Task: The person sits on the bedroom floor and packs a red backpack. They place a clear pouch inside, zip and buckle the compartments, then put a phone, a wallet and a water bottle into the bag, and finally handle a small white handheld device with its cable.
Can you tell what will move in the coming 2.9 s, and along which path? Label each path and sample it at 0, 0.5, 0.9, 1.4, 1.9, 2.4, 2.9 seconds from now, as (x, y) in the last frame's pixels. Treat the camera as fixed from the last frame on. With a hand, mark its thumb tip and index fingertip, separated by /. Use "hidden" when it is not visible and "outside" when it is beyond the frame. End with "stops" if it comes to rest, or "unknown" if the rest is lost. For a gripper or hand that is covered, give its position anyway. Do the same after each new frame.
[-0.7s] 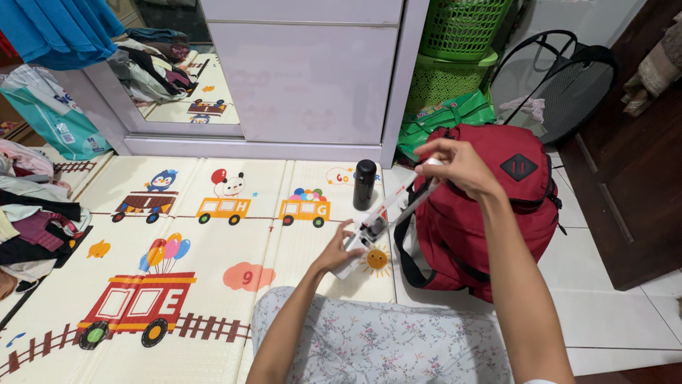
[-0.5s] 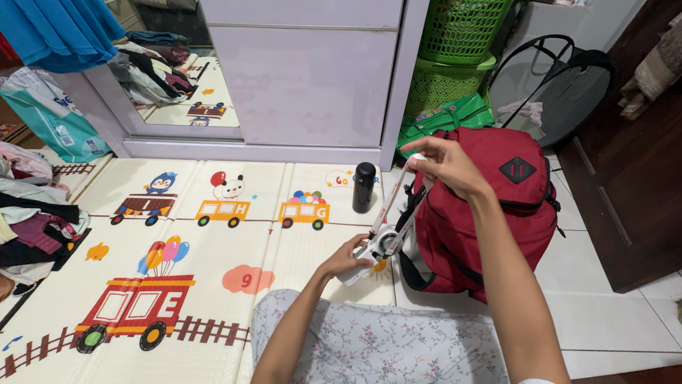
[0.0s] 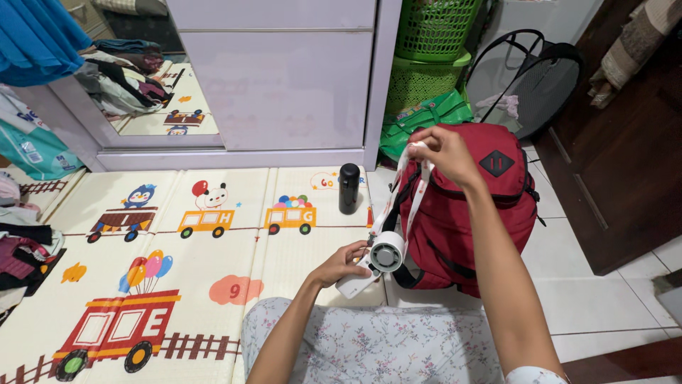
white handheld fan with lanyard: (375, 262) (368, 260) (371, 254) (364, 249) (362, 235) (367, 239) (389, 244)
left hand: (367, 275)/(375, 246) (368, 270)/(369, 243) (343, 229)/(377, 238) (356, 231)/(373, 233) (362, 224)/(373, 224) (352, 223)/(377, 227) (400, 258)/(391, 219)
right hand: (411, 147)/(411, 140) (408, 149)/(406, 131) (368, 173)/(371, 158) (374, 205)/(369, 197) (373, 207)/(367, 194) (374, 209)/(371, 199) (405, 224)/(408, 195)

